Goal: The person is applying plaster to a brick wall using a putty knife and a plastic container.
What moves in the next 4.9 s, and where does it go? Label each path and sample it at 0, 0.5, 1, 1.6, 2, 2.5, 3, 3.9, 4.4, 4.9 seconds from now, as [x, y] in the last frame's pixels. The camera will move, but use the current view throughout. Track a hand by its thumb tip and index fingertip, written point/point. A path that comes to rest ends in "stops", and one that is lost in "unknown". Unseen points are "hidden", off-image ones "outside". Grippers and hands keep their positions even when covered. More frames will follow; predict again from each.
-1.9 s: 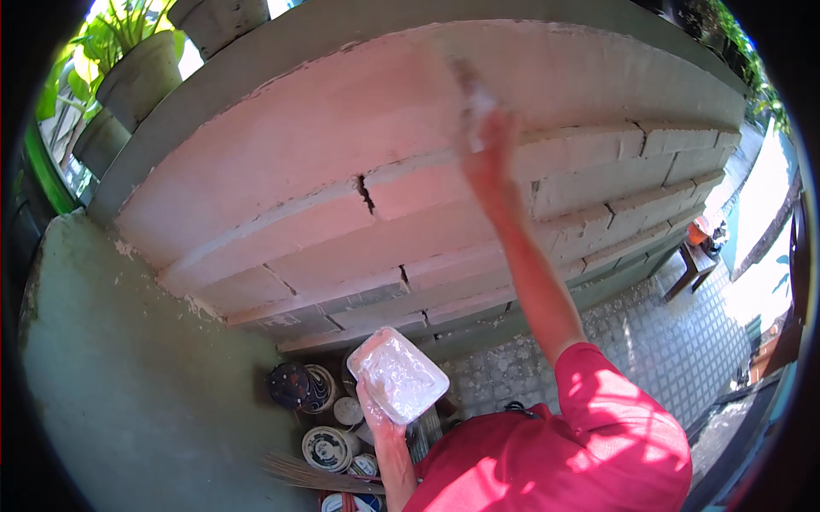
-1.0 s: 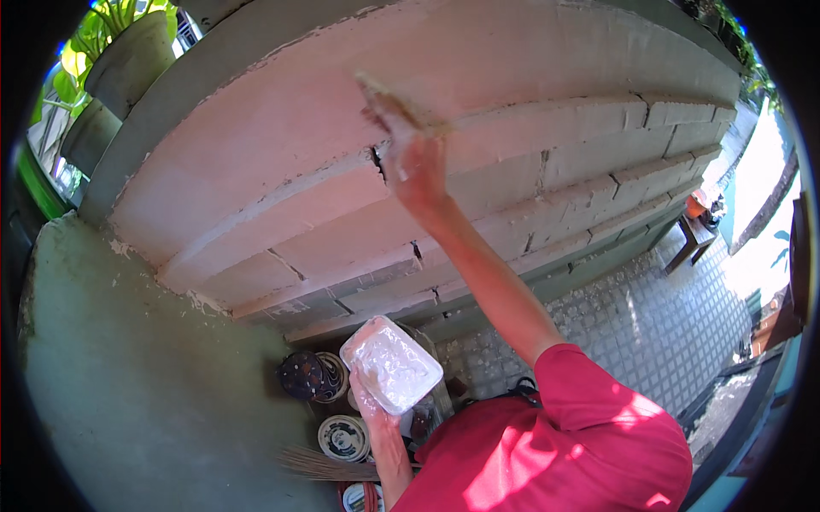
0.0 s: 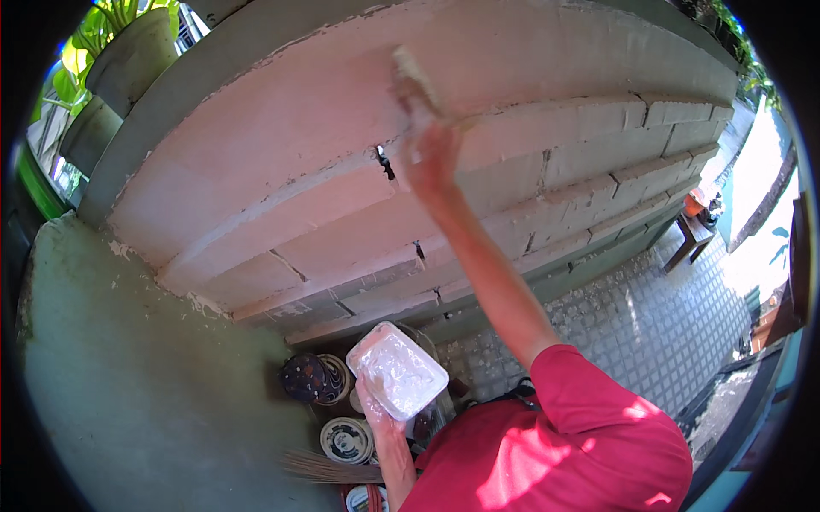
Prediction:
white plastic plaster container: [397, 371] [396, 366] [391, 370] [382, 373] [385, 373] [389, 371] [400, 378] [414, 379] [435, 373] [428, 356]
red putty knife: [414, 84] [483, 49] [442, 40] [411, 54] [341, 123] [378, 94] [401, 81] [423, 107] [422, 87] [520, 52]
left hand: [360, 373]/[375, 356] [354, 368]/[372, 350] [351, 371]/[371, 354] [343, 378]/[360, 359] [346, 377]/[363, 358] [348, 374]/[369, 355] [359, 382]/[379, 363] [375, 387]/[391, 367] [397, 382]/[409, 360] [390, 364]/[404, 347]
right hand: [399, 127]/[408, 102] [472, 85]/[487, 72] [430, 82]/[436, 45] [403, 91]/[384, 51] [368, 138]/[327, 123] [399, 114]/[361, 104] [431, 97]/[389, 79] [461, 127]/[425, 106] [454, 107]/[417, 80] [516, 86]/[516, 82]

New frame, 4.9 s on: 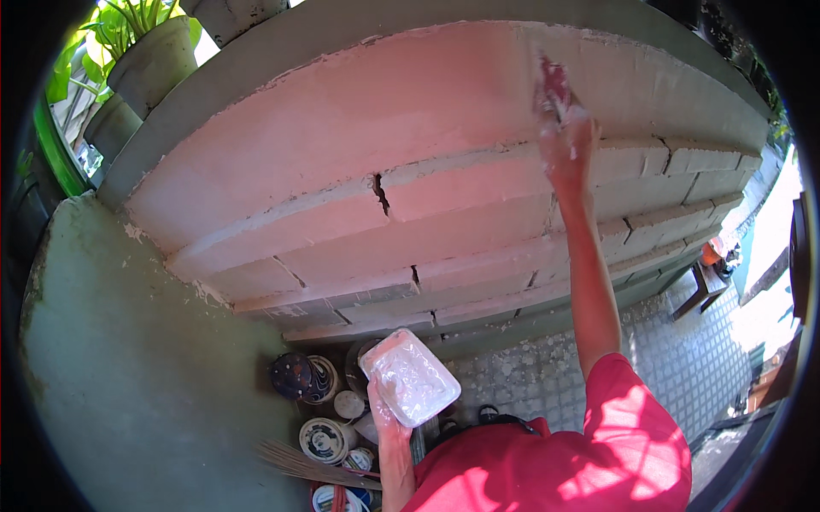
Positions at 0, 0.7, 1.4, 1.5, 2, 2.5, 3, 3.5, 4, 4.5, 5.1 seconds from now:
white plastic plaster container: [410, 378] [358, 382] [360, 375] [357, 375] [358, 370] [359, 374] [357, 378] [350, 377] [344, 372] [346, 370] [342, 381]
red putty knife: [548, 84] [516, 70] [441, 78] [408, 87] [484, 72] [530, 73] [572, 76] [528, 84] [434, 80] [398, 98] [265, 149]
left hand: [371, 378]/[389, 364] [321, 377]/[340, 364] [324, 367]/[344, 355] [322, 366]/[343, 354] [323, 360]/[342, 348] [323, 364]/[342, 351] [320, 370]/[340, 357] [313, 369]/[333, 356] [309, 366]/[330, 354] [312, 362]/[333, 349] [307, 377]/[327, 361]
right hand: [539, 122]/[541, 116] [494, 101]/[504, 81] [438, 125]/[433, 89] [412, 129]/[406, 94] [469, 117]/[473, 75] [508, 106]/[521, 93] [525, 107]/[534, 94] [519, 83]/[512, 81] [447, 113]/[455, 83] [421, 136]/[423, 123] [295, 164]/[278, 129]

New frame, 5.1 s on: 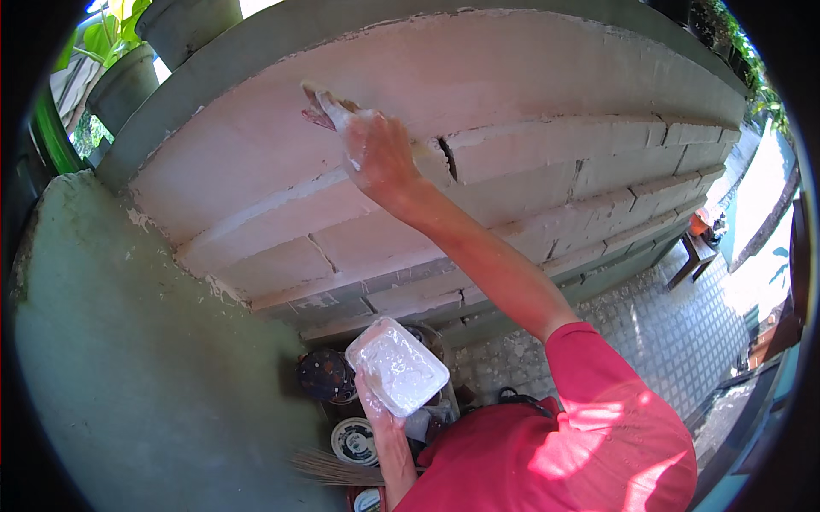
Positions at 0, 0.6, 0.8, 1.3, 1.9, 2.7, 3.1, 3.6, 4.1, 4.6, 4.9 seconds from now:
white plastic plaster container: [397, 366] [400, 366] [414, 363] [454, 344] [501, 333] [515, 336] [489, 331] [460, 309] [447, 265] [450, 235] [454, 223]
red putty knife: [325, 109] [391, 223] [430, 292] [491, 314] [507, 327] [523, 321] [514, 302] [488, 276] [482, 229] [495, 177] [505, 100]
left hand: [359, 367]/[376, 348] [358, 371]/[378, 353] [372, 363]/[395, 348] [417, 342]/[436, 328] [467, 332]/[477, 319] [478, 333]/[490, 320] [450, 317]/[474, 304] [418, 290]/[450, 281] [401, 247]/[430, 239] [402, 215]/[427, 205] [404, 205]/[430, 198]
right hand: [358, 126]/[342, 88] [399, 240]/[394, 234] [436, 291]/[429, 282] [499, 311]/[493, 298] [519, 320]/[510, 315] [536, 317]/[527, 310] [529, 297]/[524, 291] [503, 275]/[499, 265] [500, 228]/[497, 221] [512, 181]/[508, 173] [515, 113]/[513, 110]

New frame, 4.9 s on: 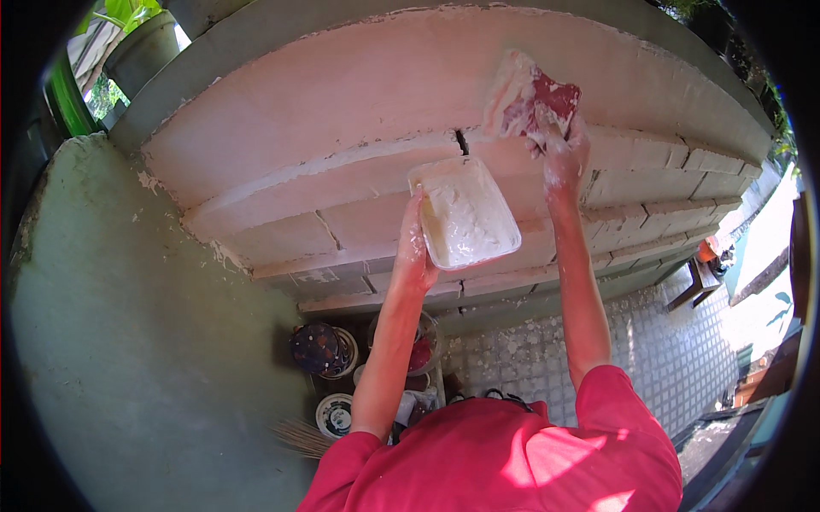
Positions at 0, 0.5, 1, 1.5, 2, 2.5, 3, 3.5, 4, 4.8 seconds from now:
white plastic plaster container: [464, 214] [425, 257] [392, 294] [387, 311] [392, 308] [392, 314] [378, 327] [350, 340] [353, 341] [360, 336]
red putty knife: [530, 99] [430, 71] [433, 90] [431, 97] [433, 91] [391, 67] [341, 88] [254, 108] [292, 106] [251, 117]
left hand: [416, 190]/[443, 186] [379, 244]/[404, 231] [349, 282]/[372, 267] [347, 302]/[367, 286] [350, 298]/[371, 281] [348, 308]/[369, 292] [335, 324]/[357, 306] [312, 340]/[332, 321] [311, 342]/[332, 322] unknown
right hand: [539, 113]/[537, 110] [423, 107]/[434, 81] [429, 124]/[435, 134] [420, 132]/[429, 113] [426, 131]/[430, 131] [380, 109]/[388, 109] [337, 128]/[344, 119] [266, 143]/[272, 99] [284, 131]/[290, 128] [269, 117]/[246, 113]

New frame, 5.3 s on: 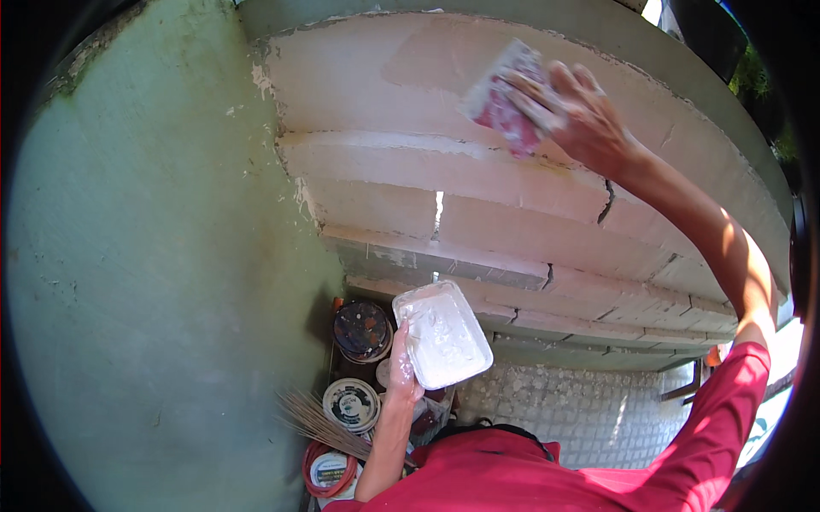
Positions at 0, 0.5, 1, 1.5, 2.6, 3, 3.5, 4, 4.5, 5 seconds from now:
white plastic plaster container: [443, 334] [451, 335] [442, 343] hidden [493, 333] [508, 331] [517, 330] [517, 333] stops
red putty knife: [509, 97] [525, 110] [445, 87] [595, 137] [615, 135] [693, 180] [669, 160] [640, 162] [685, 191] [702, 201]
right hand: [533, 110]/[511, 86] [548, 125]/[530, 100] [458, 115]/[462, 116] [581, 150]/[583, 170] [617, 160]/[623, 160] [684, 191]/[679, 195] [663, 184]/[665, 187] [645, 185]/[649, 182] [676, 199]/[677, 196] [694, 213]/[692, 222]

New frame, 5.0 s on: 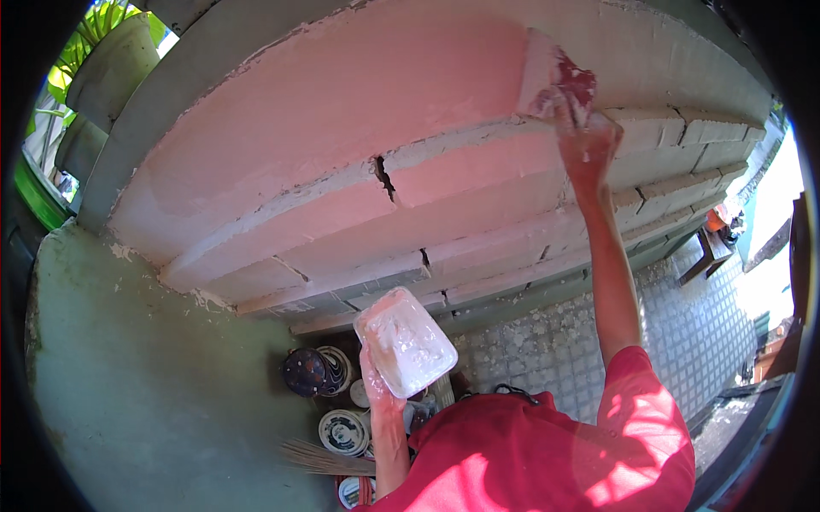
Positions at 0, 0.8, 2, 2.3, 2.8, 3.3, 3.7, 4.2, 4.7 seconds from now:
white plastic plaster container: [404, 340] [404, 345] [376, 371] [349, 384] [341, 380] [341, 376] [346, 383] [340, 393] [332, 390]
red putty knife: [556, 82] [601, 62] [175, 206] [201, 173] [193, 197] [286, 152] [205, 198] [209, 203] [233, 175]
right hand: [549, 106]/[558, 118] [591, 75]/[597, 91] [190, 221]/[204, 221] [225, 191]/[222, 174] [211, 204]/[217, 199] [294, 178]/[317, 173] [229, 196]/[218, 184] [228, 206]/[209, 211] [274, 180]/[276, 176]

